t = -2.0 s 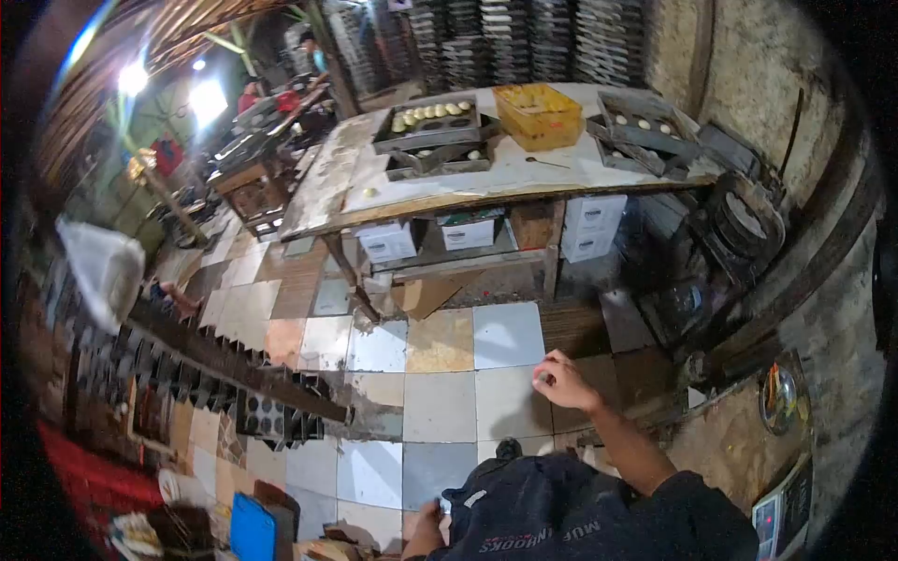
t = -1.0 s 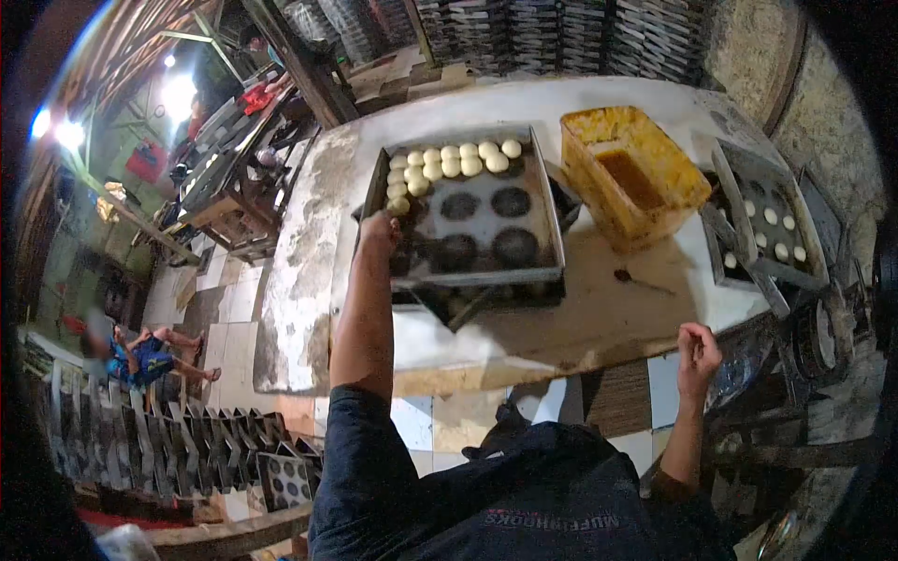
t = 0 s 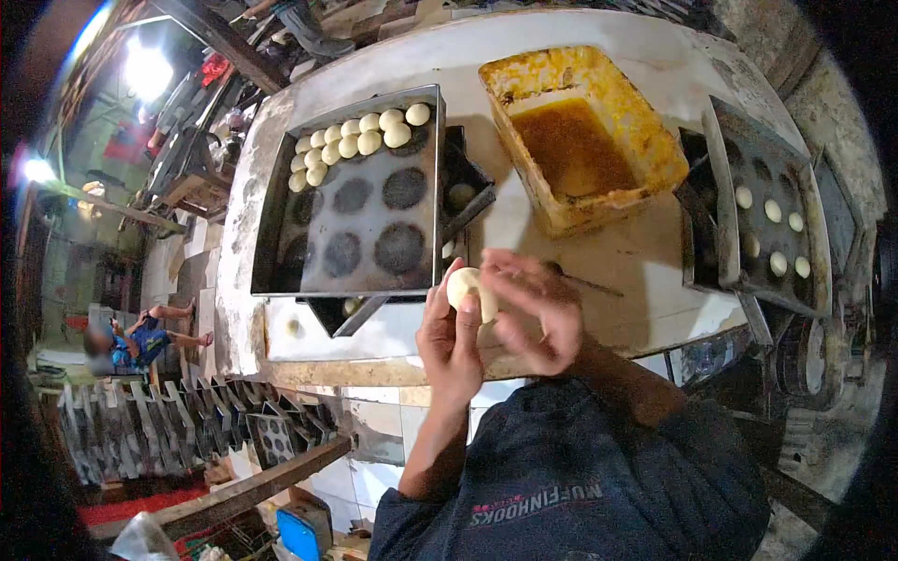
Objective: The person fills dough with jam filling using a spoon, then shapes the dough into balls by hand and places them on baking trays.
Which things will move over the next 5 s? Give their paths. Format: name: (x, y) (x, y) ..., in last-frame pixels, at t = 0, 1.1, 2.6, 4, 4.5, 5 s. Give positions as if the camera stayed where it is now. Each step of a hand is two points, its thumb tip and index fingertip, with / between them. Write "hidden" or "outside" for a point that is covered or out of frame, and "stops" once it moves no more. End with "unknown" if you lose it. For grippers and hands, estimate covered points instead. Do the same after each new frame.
metal spoon: (581, 280) (571, 277) (594, 219) (569, 286) stops
pale dough ball: (469, 293) (507, 374) (550, 227) (414, 542) (541, 516) (780, 298)
left hand: (477, 302)/(469, 273) (485, 377)/(502, 358) (526, 223)/(542, 215) (432, 551)/(412, 529) (518, 542)/(544, 500) (805, 294)/(787, 277)
right hand: (494, 332)/(485, 274) (590, 282)/(589, 276) (626, 214)/(611, 212) (427, 549)/(420, 532) (559, 511)/(565, 498) (784, 309)/(782, 297)

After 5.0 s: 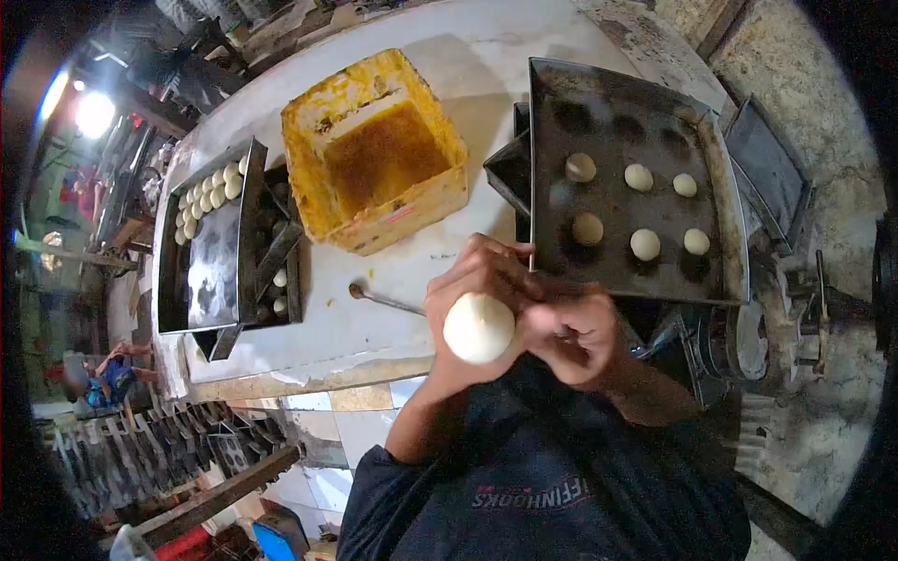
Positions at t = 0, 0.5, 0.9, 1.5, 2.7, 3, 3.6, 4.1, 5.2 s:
metal spoon: (386, 300) (386, 300) (386, 300) (386, 300) (386, 300) (386, 300) (324, 178) (407, 205) (326, 202)
pale dough ball: (478, 328) (598, 180) (561, 112) (571, 109) stops
pale dough ball: (191, 227) (191, 227) (191, 227) (189, 227) (451, 417) (359, 365) (274, 286) (292, 286) (269, 261)
left hand: (556, 316)/(517, 291) (607, 241)/(592, 213) (321, 291)/(306, 281) (190, 220)/(187, 235) (465, 430)/(465, 392) (349, 369)/(366, 360) (266, 290)/(283, 277) (278, 289)/(296, 280) (256, 267)/(275, 250)
right hand: (525, 338)/(516, 320) (609, 162)/(593, 157) (586, 132)/(554, 98) (341, 260)/(344, 239) (459, 396)/(452, 381) (361, 327)/(354, 322) (343, 192)/(327, 176) (422, 189)/(426, 186) (332, 200)/(343, 207)

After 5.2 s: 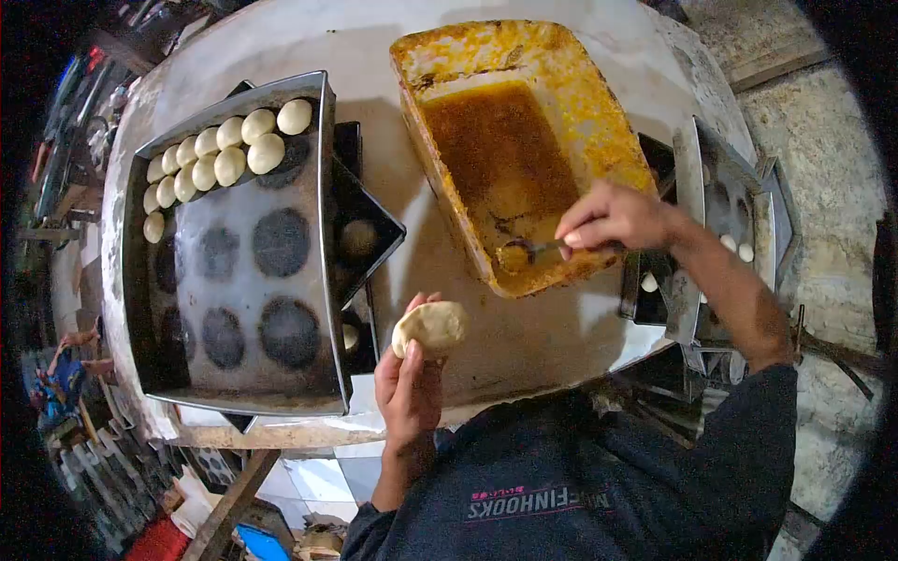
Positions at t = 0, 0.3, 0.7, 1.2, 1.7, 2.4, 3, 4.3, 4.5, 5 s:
metal spoon: (544, 248) (504, 338) (486, 314) (498, 340) stops
pale dough ball: (431, 328) (465, 337) (426, 366) (554, 435) (528, 557) outside (676, 452) (725, 189) stops
left hand: (415, 343)/(419, 300) (438, 360)/(460, 321) (420, 406)/(421, 373) (594, 477)/(558, 457) outside outside (729, 489)/(720, 486) (544, 400)/(529, 391) (253, 269)/(240, 263) (235, 183)/(210, 184)
right hand: (571, 255)/(566, 261) (544, 354)/(520, 336) (514, 325)/(508, 299) (606, 482)/(606, 466) outside outside (722, 490)/(733, 485) (741, 204)/(743, 179) (774, 237)/(780, 210) (607, 416)/(603, 385)

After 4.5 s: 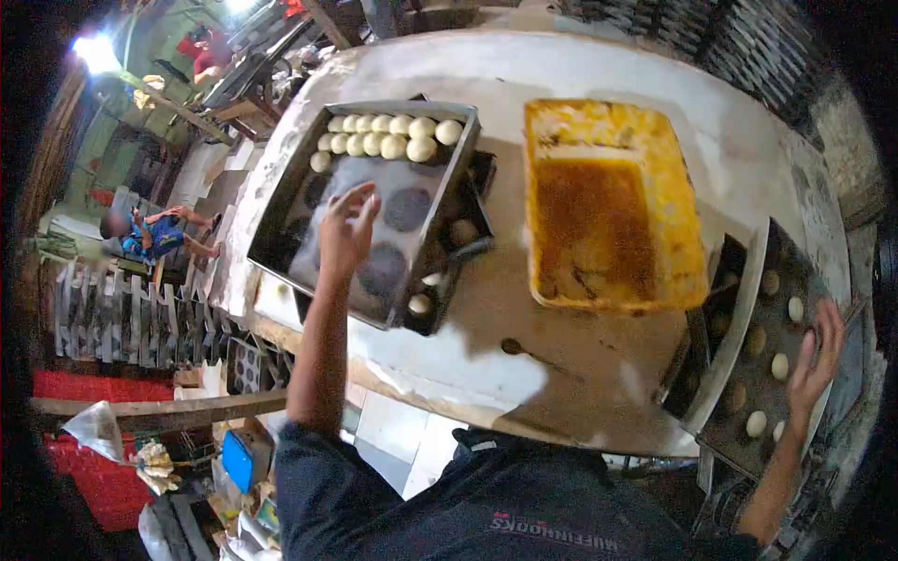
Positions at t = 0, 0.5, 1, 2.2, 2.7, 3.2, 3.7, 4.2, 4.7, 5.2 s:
metal spoon: (537, 359) (537, 359) (537, 359) (587, 316) (605, 262) (583, 274) (539, 334) (545, 347) stops
pale dough ball: (393, 146) (388, 142) (591, 483) (441, 334) (474, 314) (488, 302) (472, 341) (539, 433) (502, 539) (399, 510)
left hand: (384, 200)/(377, 196) (396, 150)/(379, 144) (595, 503)/(602, 460) (423, 337)/(443, 311) (456, 301)/(475, 287) (466, 290)/(486, 273) (446, 343)/(464, 332) (541, 466)/(522, 424) outside/(508, 553) (351, 539)/(389, 520)
right hand: (809, 334)/(820, 305) (549, 371)/(557, 345) (595, 519)/(617, 498) (590, 333)/(582, 311) (628, 263)/(630, 259) (599, 277)/(596, 280) (555, 366)/(552, 348) (550, 469)/(563, 448) outside/(533, 558) (392, 541)/(391, 530)

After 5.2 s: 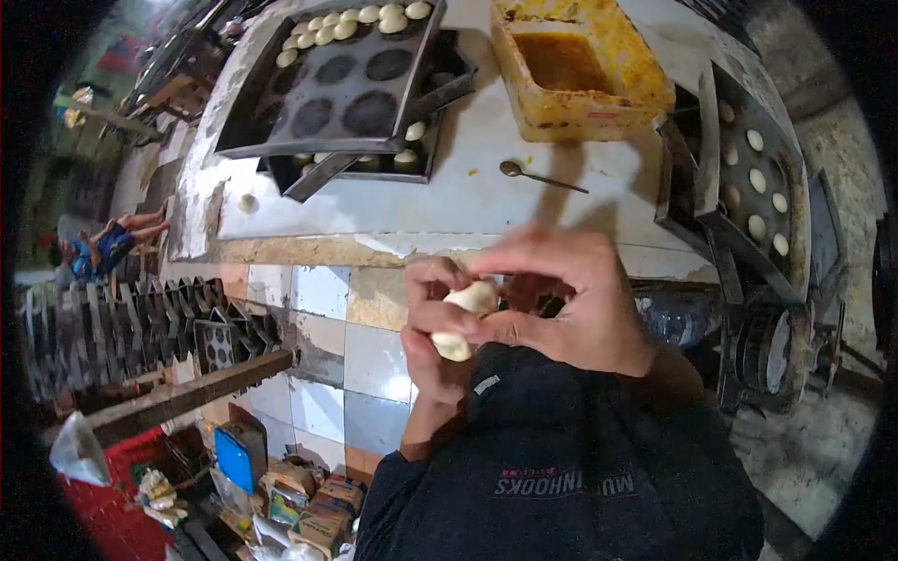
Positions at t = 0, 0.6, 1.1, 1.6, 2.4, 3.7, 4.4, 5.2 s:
metal spoon: (540, 178) (540, 178) (540, 178) (540, 178) (540, 178) (535, 174) (571, 87) (568, 82)
pale dough ball: (464, 318) (592, 227) (780, 188) (782, 168) stops
pale dough ball: (345, 29) (345, 29) (345, 29) (350, 17) outside (530, 175) (483, 98) (490, 67)
left hand: (419, 359)/(465, 312) (732, 187)/(719, 189) (772, 219)/(767, 182) (616, 190)/(610, 167) outside (507, 179)/(519, 171) (466, 99)/(474, 106) (474, 73)/(488, 80)
right hand: (489, 323)/(488, 290) (755, 219)/(756, 194) (805, 168)/(799, 164) (791, 138)/(798, 123) (598, 107)/(594, 102) (556, 169)/(554, 160) (585, 76)/(578, 79) (581, 69)/(574, 74)

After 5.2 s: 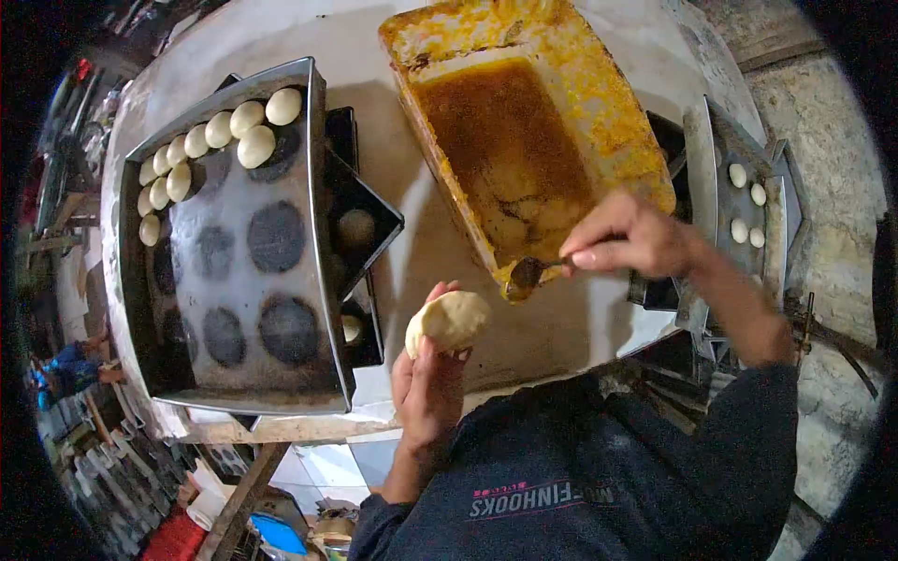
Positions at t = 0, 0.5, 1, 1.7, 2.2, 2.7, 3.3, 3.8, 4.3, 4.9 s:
metal spoon: (553, 264) (504, 309) (521, 331) stops
pale dough ball: (448, 323) (447, 335) (540, 423) outside outside (352, 514) (216, 351) (211, 339) stops
pale dough ball: (255, 146) (255, 146) (255, 146) (255, 146) (255, 146) (255, 146) (255, 146) (253, 142) (365, 517) (517, 439)
left hand: (426, 338)/(437, 289) (423, 353)/(433, 322) (560, 453)/(540, 419) outside outside (372, 515)/(361, 516) (202, 449)/(173, 432) (191, 455)/(173, 448) (372, 548)/(351, 517) (523, 446)/(531, 431)
right hand: (581, 268)/(567, 263) (545, 325)/(522, 307) (585, 449)/(574, 425) outside outside outside/(374, 554) (223, 390)/(190, 363) (238, 159)/(248, 116) (392, 559)/(367, 559) (548, 434)/(533, 409)

